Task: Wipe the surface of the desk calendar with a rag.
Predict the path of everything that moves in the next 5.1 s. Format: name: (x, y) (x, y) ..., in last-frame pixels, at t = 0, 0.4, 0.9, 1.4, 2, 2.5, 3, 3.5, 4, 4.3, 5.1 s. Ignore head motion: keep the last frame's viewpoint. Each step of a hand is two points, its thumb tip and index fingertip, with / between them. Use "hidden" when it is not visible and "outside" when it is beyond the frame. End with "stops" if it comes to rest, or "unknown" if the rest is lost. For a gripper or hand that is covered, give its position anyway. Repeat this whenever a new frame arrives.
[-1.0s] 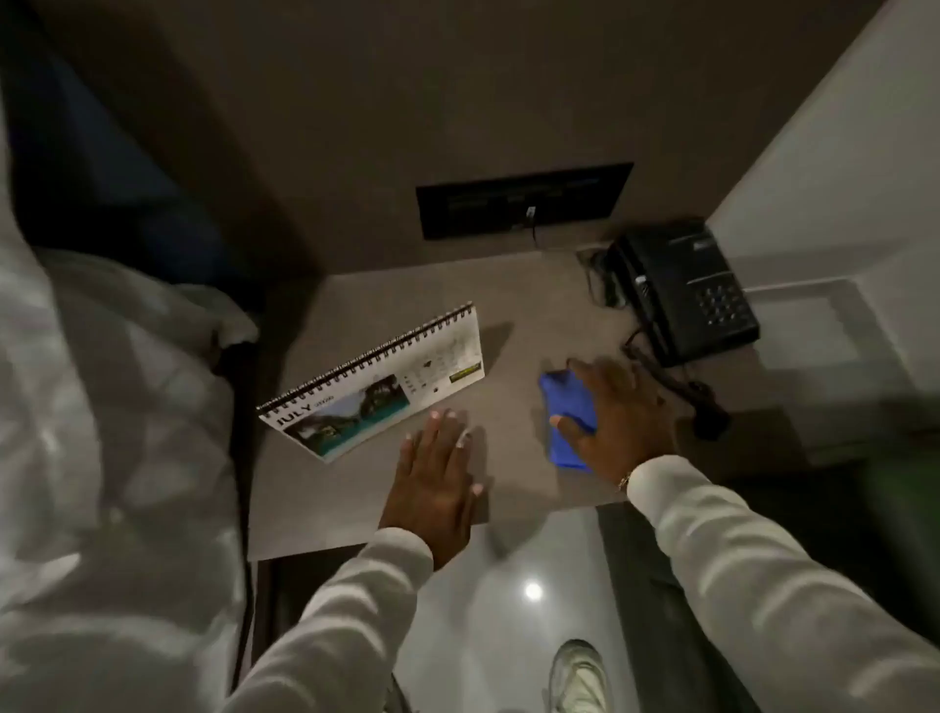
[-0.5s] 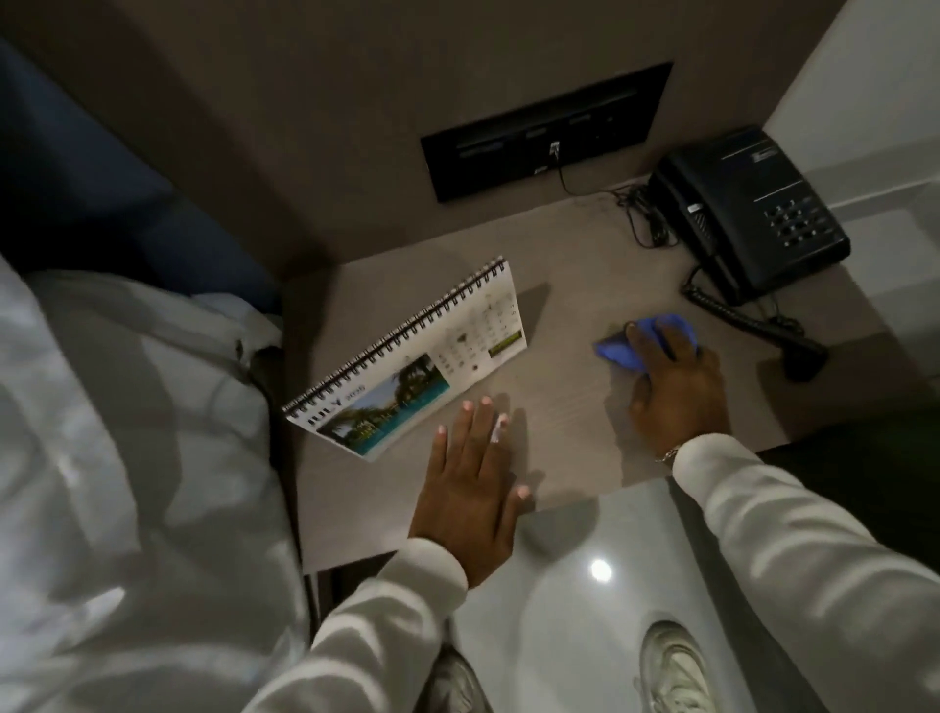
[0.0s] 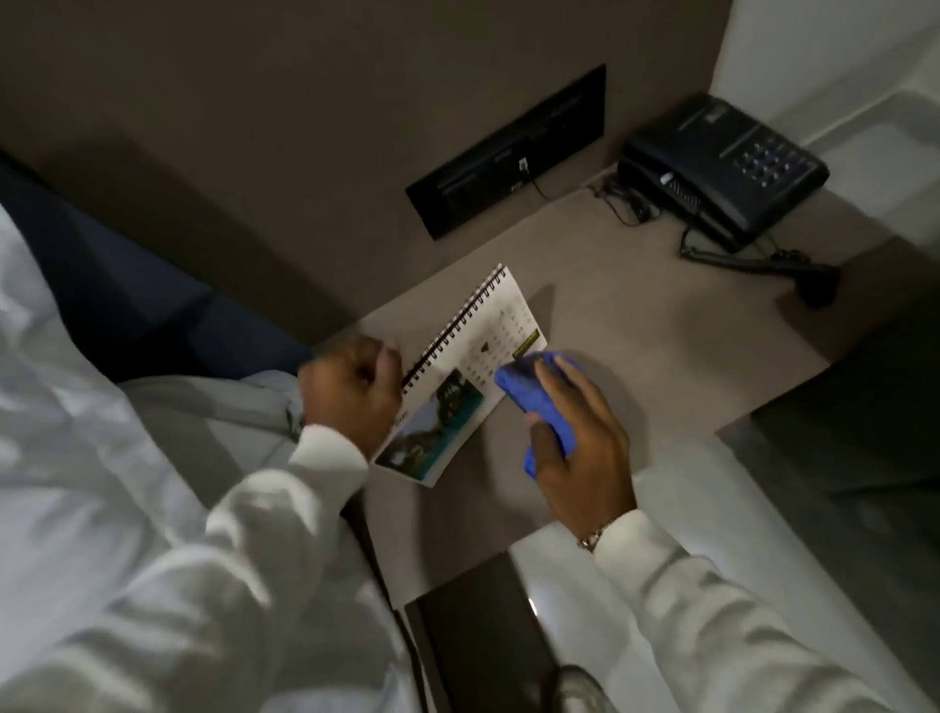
spiral-bound desk calendar: (452, 382) (450, 369) (460, 367) (468, 367) stops
blue rag: (539, 404) (474, 399) (491, 369) (509, 361) (499, 367) (491, 379) (489, 377) (509, 351) (514, 335) (521, 352) (467, 369)
left hand: (388, 345)/(390, 371) (430, 359)/(413, 294) (457, 385)/(435, 297) (462, 393)/(443, 300) (465, 399)/(451, 299) (464, 399)/(450, 300) (463, 393)/(451, 300) (461, 391)/(452, 299) (462, 391)/(451, 301) (459, 385)/(448, 297) (461, 392)/(454, 304)
right hand: (540, 419)/(541, 358) (460, 411)/(483, 360) (478, 379)/(506, 344) (498, 369)/(520, 335) (495, 373)/(512, 339) (484, 386)/(508, 355) (480, 380)/(506, 350) (511, 346)/(529, 318) (515, 334)/(526, 305) (516, 356)/(533, 326) (466, 364)/(478, 347)

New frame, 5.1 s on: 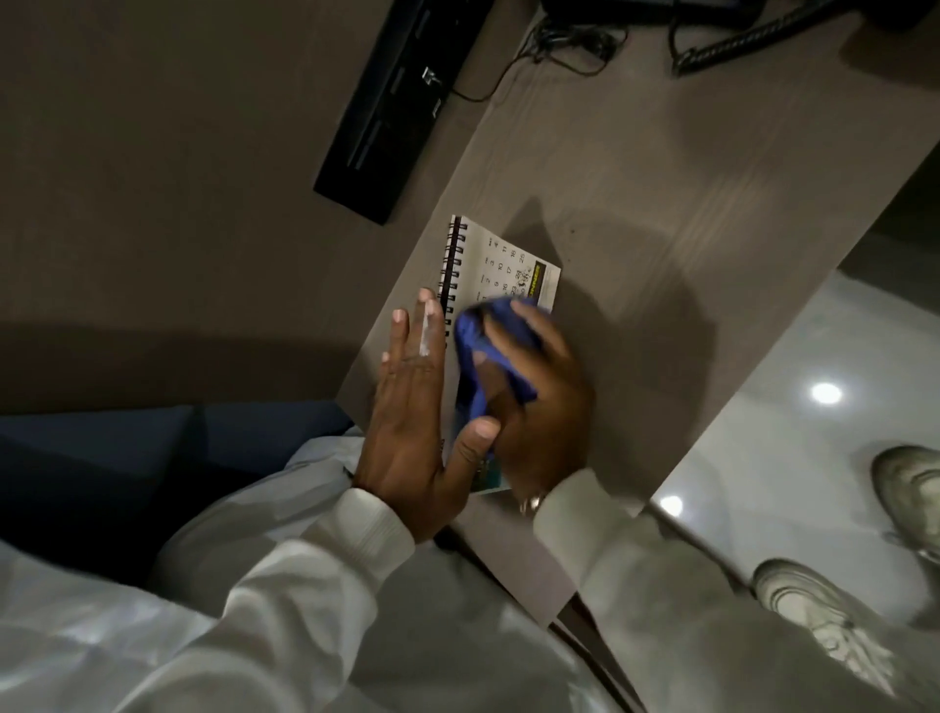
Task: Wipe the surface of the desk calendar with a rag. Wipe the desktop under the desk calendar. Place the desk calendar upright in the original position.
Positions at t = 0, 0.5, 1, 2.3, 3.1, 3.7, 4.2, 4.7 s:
spiral-bound desk calendar: (485, 357) (484, 356) (493, 353) (471, 343) (465, 385) (457, 409) (436, 359) (439, 325)
blue rag: (492, 360) (492, 389) (529, 307) (588, 348) (585, 251) (609, 295) (755, 309) (741, 201)
left hand: (494, 408)/(435, 302) (492, 404)/(437, 306) (500, 398)/(437, 296) (476, 388)/(403, 301) (440, 498)/(438, 505) (398, 479)/(389, 482) (417, 448)/(398, 468) (389, 403)/(351, 422)
right hand: (488, 356)/(492, 327) (474, 399)/(475, 366) (522, 312)/(522, 279) (603, 384)/(582, 379) (588, 279)/(552, 256) (606, 313)/(570, 287) (811, 322)/(745, 334) (541, 207)/(512, 121)

